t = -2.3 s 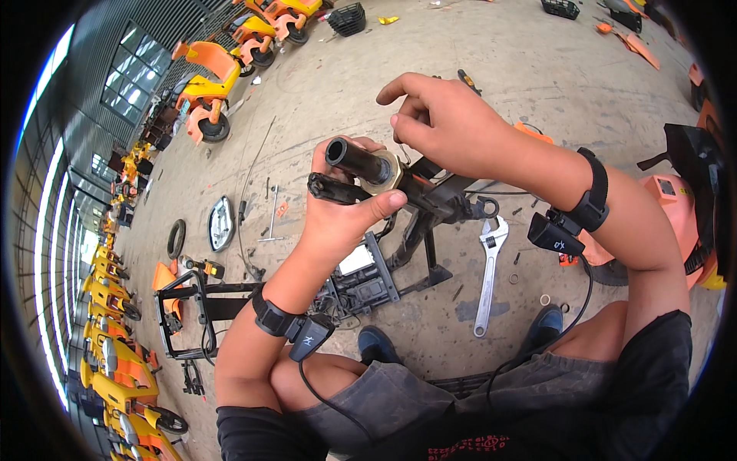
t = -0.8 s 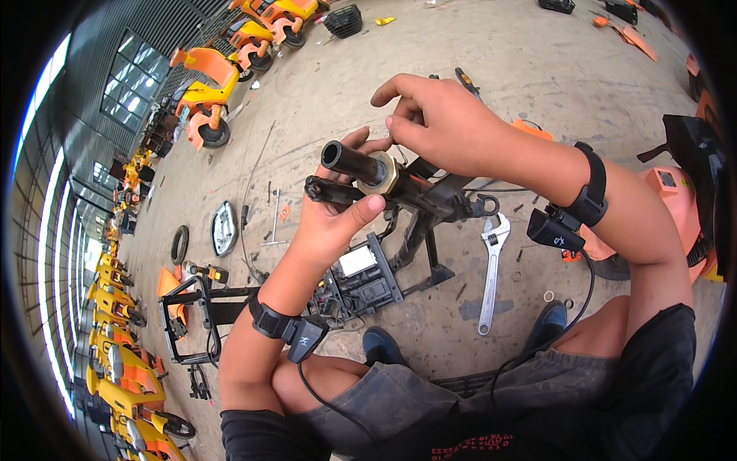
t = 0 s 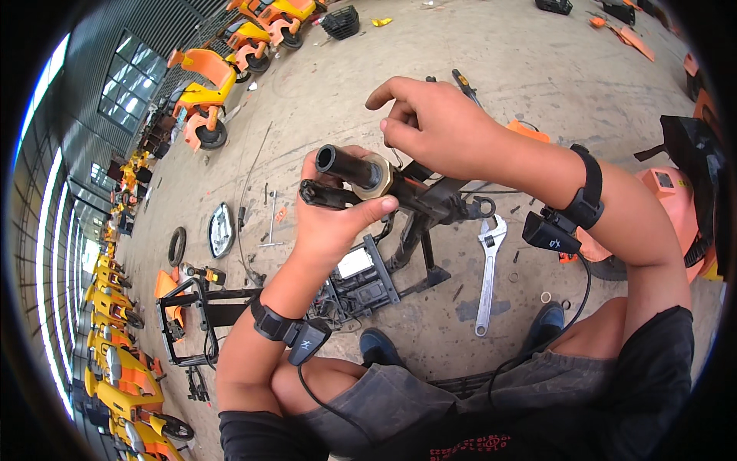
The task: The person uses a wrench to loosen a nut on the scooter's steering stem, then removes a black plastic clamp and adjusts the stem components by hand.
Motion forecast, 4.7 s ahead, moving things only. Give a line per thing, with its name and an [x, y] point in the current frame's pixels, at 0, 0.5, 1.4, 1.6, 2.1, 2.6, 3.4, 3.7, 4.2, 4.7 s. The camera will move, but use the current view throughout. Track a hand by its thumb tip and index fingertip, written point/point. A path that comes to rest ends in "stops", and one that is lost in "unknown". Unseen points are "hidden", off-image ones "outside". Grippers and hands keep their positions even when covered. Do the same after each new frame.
large silver adjustable wrench: [488, 271] [488, 271] [488, 271] [488, 271] [488, 271] [488, 271] [482, 282] [496, 281] [457, 311] [417, 328]
brass hex nut: [374, 177] [373, 176] [367, 185] [355, 193] stops
left hand: [394, 204]/[353, 148] [392, 202]/[345, 145] [406, 191]/[356, 137] [409, 190]/[367, 139] [413, 196]/[377, 157] [440, 193]/[410, 161] [366, 258]/[365, 250] [403, 288]/[398, 282] [473, 341]/[480, 288] [455, 344]/[461, 330]
right hand: [393, 127]/[379, 105] [391, 127]/[381, 110] [390, 121]/[384, 99] [405, 99]/[399, 84] [518, 88]/[513, 101] [495, 245]/[509, 229] [479, 270]/[478, 278] [493, 255]/[496, 261] [494, 227]/[496, 235] [412, 280]/[414, 286]

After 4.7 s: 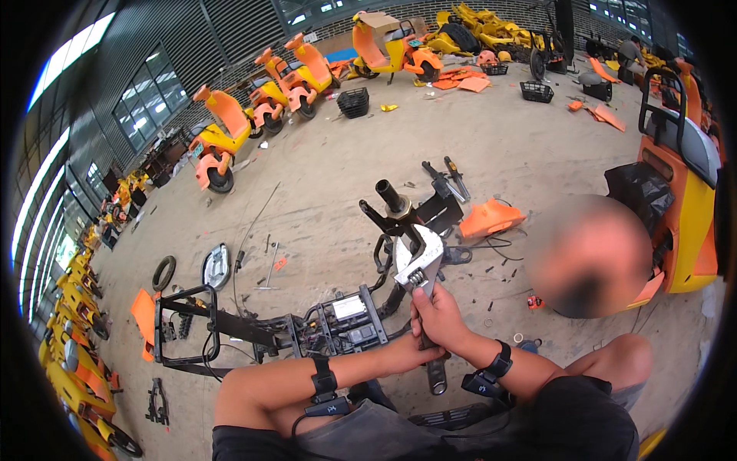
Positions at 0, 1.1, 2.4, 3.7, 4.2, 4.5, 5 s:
large silver adjustable wrench: [426, 302] [405, 278] [435, 273] [442, 246] [429, 248] [420, 257] [437, 239]
black scooter frame with steering stem: [349, 323] [349, 323] [351, 319] [331, 323] stops
left hand: [445, 354]/[448, 348] [416, 311]/[415, 301] [381, 299]/[379, 288] [217, 330]/[202, 334] [213, 339]/[202, 343] [212, 348]/[203, 354] [211, 336]/[201, 337]
right hand: [414, 291]/[414, 299] [412, 288]/[415, 295] [434, 273]/[436, 285] [430, 255]/[420, 260] [416, 261]/[406, 259] [417, 268]/[397, 268] [431, 250]/[415, 253]

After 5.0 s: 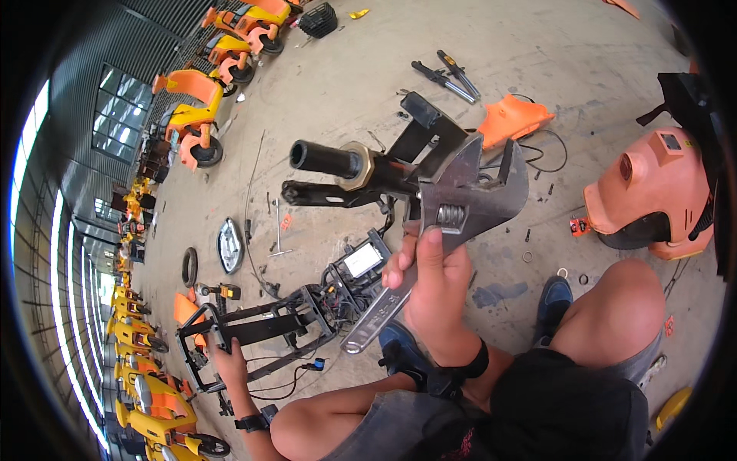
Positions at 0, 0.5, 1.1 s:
right hand: [435, 229]/[412, 233] [457, 217]/[428, 217] [438, 218]/[410, 222]

